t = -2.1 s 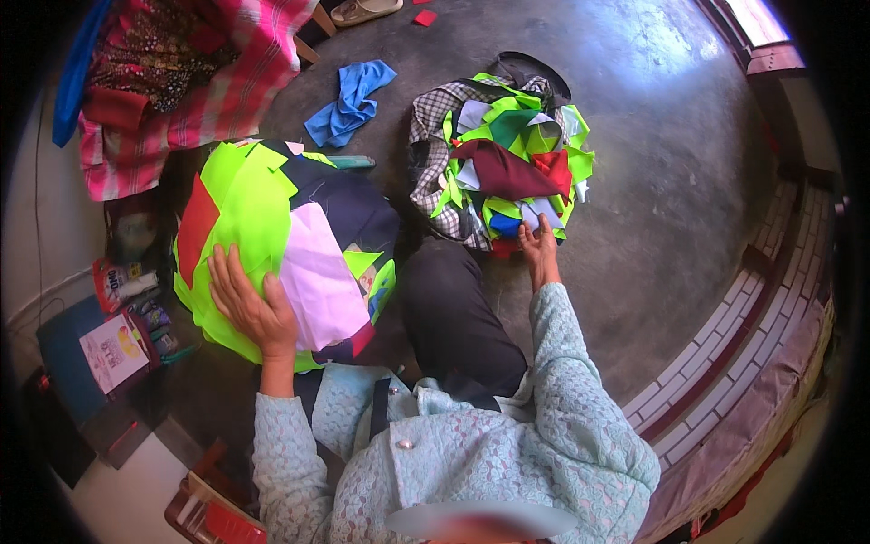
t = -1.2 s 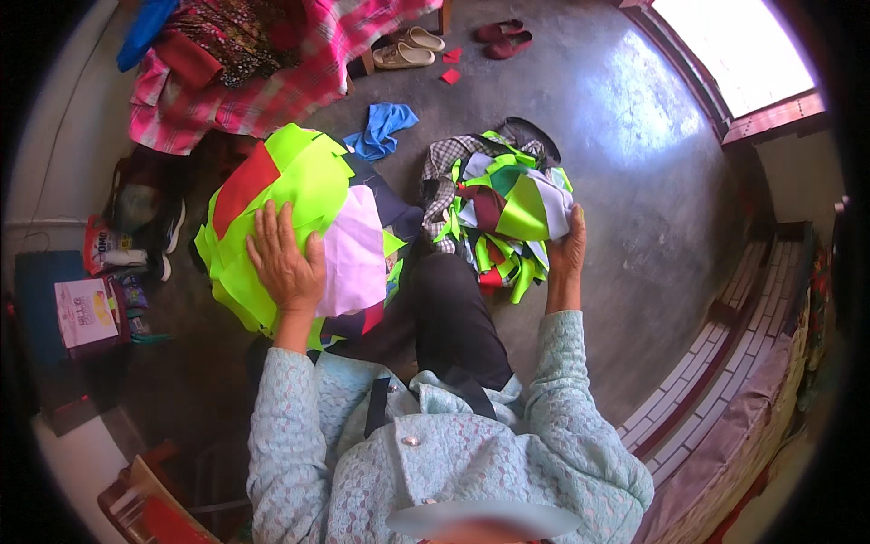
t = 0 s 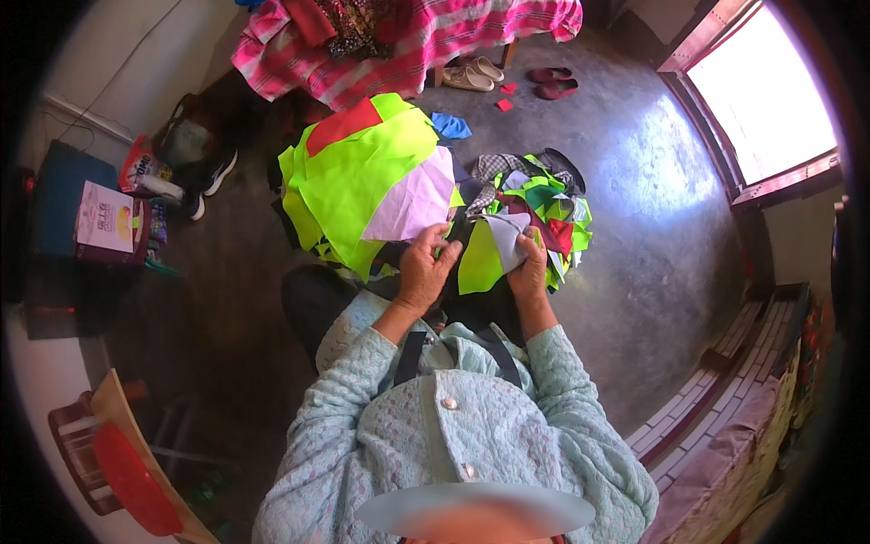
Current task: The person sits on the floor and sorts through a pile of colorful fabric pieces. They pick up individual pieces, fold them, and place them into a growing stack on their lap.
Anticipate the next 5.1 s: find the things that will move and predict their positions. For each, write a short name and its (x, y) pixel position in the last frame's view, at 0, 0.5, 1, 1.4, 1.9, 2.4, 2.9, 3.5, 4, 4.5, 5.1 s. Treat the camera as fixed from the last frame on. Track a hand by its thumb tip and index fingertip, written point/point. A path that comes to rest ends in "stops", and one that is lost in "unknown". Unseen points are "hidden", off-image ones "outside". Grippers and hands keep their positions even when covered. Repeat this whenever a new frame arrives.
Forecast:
neon green fabric piece: (478, 260) (471, 264) (463, 260) (464, 262) (437, 263) (383, 247) (375, 197) (362, 209) (382, 229) stops
long grey fabric piece: (510, 237) (509, 237) (508, 239) (508, 241) (502, 236) (496, 238) (493, 238) (493, 240) (498, 239) (489, 253) (480, 251)
small grey fabric piece: hidden hidden hidden hidden hidden (472, 249) (470, 252) (470, 253) (473, 253) (476, 289) (473, 287)
left hand: (460, 245)/(446, 228) (470, 264)/(467, 262) (464, 267)/(456, 249) (463, 249)/(458, 241) (416, 239)/(420, 239) (386, 221)/(390, 222) (357, 191)/(358, 184) (374, 228)/(351, 209) (402, 224)/(383, 189) (470, 270)/(472, 238) (460, 235)/(465, 233)
right hand: (519, 237)/(528, 238) (518, 236)/(524, 222) (518, 240)/(519, 222) (515, 239)/(521, 226) (509, 235)/(514, 226) (504, 233)/(509, 226) (500, 234)/(506, 227) (502, 234)/(507, 227) (505, 235)/(509, 226) (500, 254)/(499, 244) (488, 269)/(495, 232)

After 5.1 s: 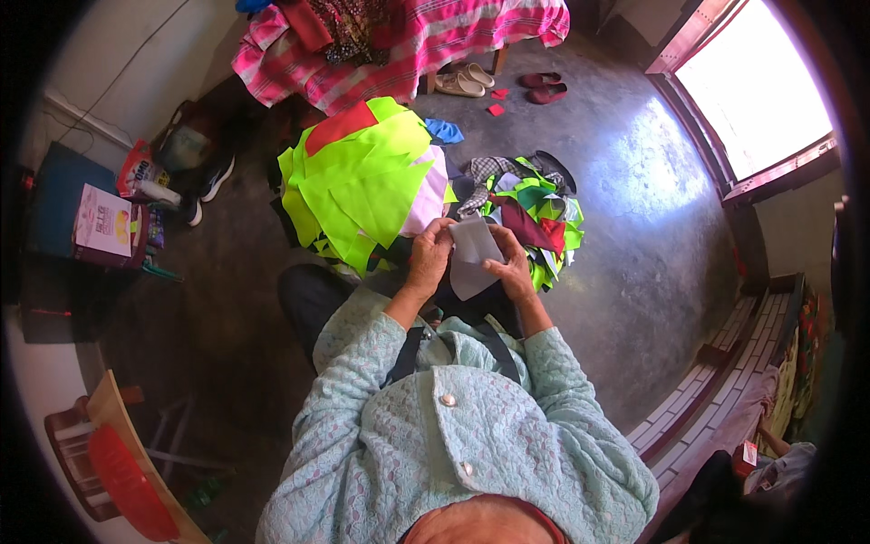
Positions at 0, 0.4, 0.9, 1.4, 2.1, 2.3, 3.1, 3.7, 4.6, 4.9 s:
long grey fabric piece: (473, 245) (437, 215) (398, 162) (394, 164) (394, 173) stops
small grey fabric piece: (468, 280) (466, 275) (465, 273) (466, 272) (469, 270) (473, 267) (466, 241) (409, 214) (333, 177) (322, 151)
blue fabric piece: hidden (470, 243) (472, 241) (472, 242) (473, 240) (470, 250) (458, 284) (468, 252) stops
left hand: (454, 230)/(459, 228) (419, 201)/(425, 208) (374, 152)/(384, 149) (394, 174)/(382, 155) (464, 263)/(454, 241) (471, 267)/(466, 253) (448, 232)/(454, 222) (390, 205)/(400, 195) (335, 187)/(325, 169) (321, 158)/(301, 129)
right hand: (482, 262)/(487, 228) (471, 262)/(479, 237) (474, 259)/(482, 239) (474, 258)/(482, 241) (480, 253)/(486, 239) (492, 243)/(488, 234) (481, 255)/(478, 236) (482, 247)/(480, 244) stops

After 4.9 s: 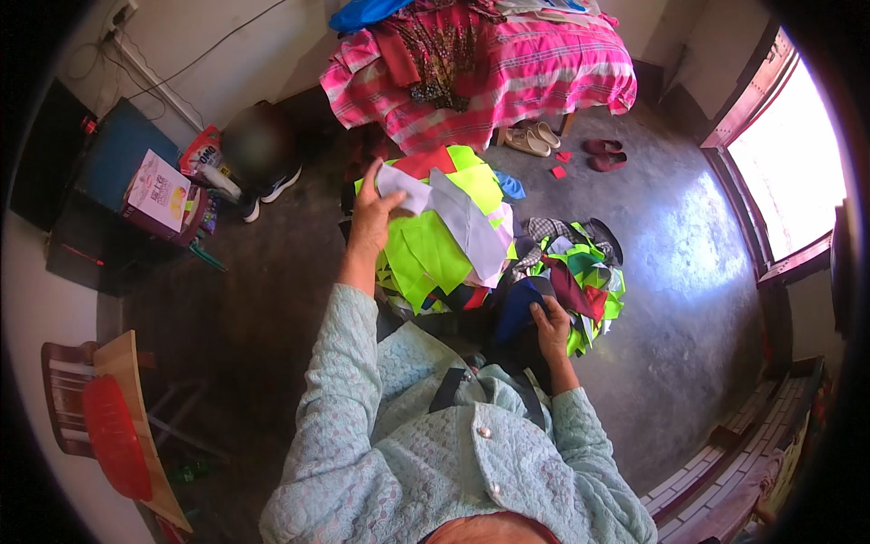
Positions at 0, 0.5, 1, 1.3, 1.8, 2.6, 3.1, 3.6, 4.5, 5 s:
small grey fabric piece: (404, 188) (398, 204) (405, 213) (386, 143) (398, 200) (392, 204) stops
blue fabric piece: (517, 309) (515, 308) (514, 308) (516, 308) (517, 310) (516, 306) (516, 303) (466, 233) (427, 202) (413, 192)
left hand: (401, 194)/(385, 161) (394, 223)/(372, 193) (400, 230)/(393, 201) (381, 153)/(376, 124) (400, 221)/(389, 197) (477, 292)/(473, 279) (511, 300)/(510, 295) (460, 230)/(457, 221) (438, 240)/(431, 229) (416, 207)/(414, 212)

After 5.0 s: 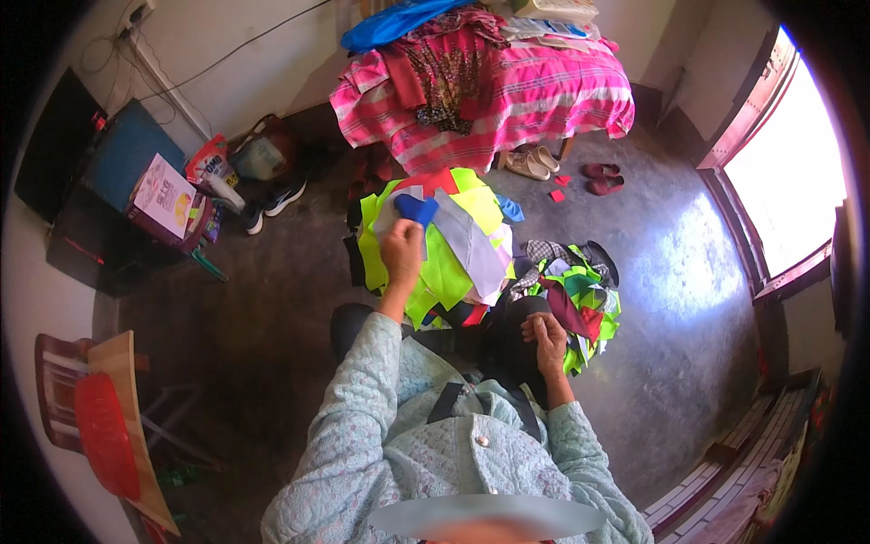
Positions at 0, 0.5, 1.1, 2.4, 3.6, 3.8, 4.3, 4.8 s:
blue fabric piece: (416, 211) (352, 172) (421, 225) stops
bunch of maroon and green fabric scraps: (572, 311) (572, 311) (572, 311) (561, 323) (599, 297) (589, 294) stops
left hand: (419, 226)/(417, 230) (330, 172)/(334, 171) (423, 207)/(419, 202) (455, 235)/(442, 205) stops
right hand: (537, 318)/(529, 318) (537, 318)/(528, 318) (538, 320)/(529, 320) (560, 351)/(570, 359) (587, 303)/(593, 301) (544, 341)/(546, 334) (559, 326)/(570, 315) (531, 327)/(540, 321)

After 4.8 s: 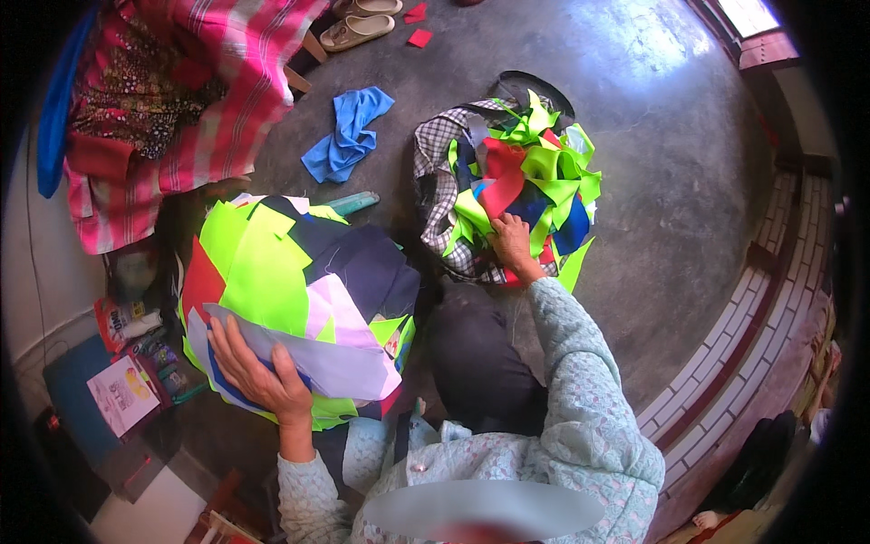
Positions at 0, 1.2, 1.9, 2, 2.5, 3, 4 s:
long neon green fabric piece: hidden (577, 181) (470, 243) (442, 272) (435, 344) (418, 375) (427, 394)
dark navy fabric piece: hidden (569, 204) (476, 307) (461, 330) (459, 373) (444, 407) (462, 407)
left hand: (278, 348)/(231, 318) (279, 340)/(231, 316) (289, 315)/(233, 300) (287, 328)/(227, 310) (437, 388)/(421, 371) (394, 383)/(388, 373) (404, 402)/(412, 384)
right hand: (487, 238)/(493, 224) (588, 194)/(593, 182) (501, 259)/(482, 233) (470, 283)/(454, 256) (442, 326)/(421, 304) (440, 402)/(411, 359) (491, 414)/(468, 375)

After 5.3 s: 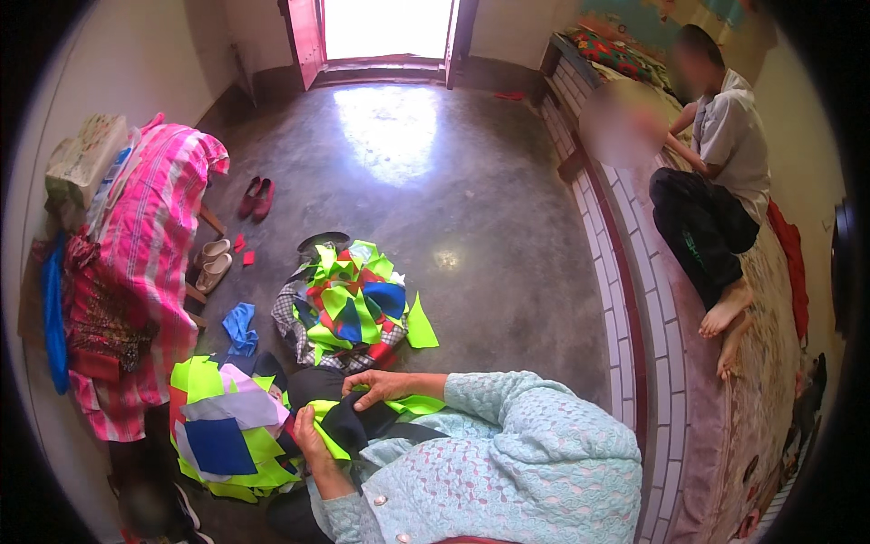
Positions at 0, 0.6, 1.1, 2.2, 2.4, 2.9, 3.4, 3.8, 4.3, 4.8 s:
long neon green fabric piece: (326, 422) (333, 411) (335, 404) (327, 422) (300, 420) (180, 390) (189, 419) (183, 426) stops
dark navy fabric piece: (356, 420) (356, 418) (363, 418) (380, 404) (374, 407) (366, 403) (380, 391) (379, 387) (385, 385) (382, 395)
left hand: (306, 406)/(314, 408) (315, 405)/(326, 400) (330, 403)/(338, 403) (302, 415)/(308, 412) (274, 414)/(271, 405) (158, 413)/(159, 404) (189, 443)/(175, 432) (166, 452)/(153, 444) (215, 422)/(193, 417) (293, 407)/(276, 399)
right hand: (356, 412)/(347, 402) (357, 411)/(338, 391) (358, 424)/(337, 401) (380, 376)/(375, 373) (379, 373)/(372, 367) (368, 376)/(362, 368) (379, 363)/(377, 362) (379, 359)/(378, 359) (381, 356)/(376, 356) (375, 363)/(368, 361)

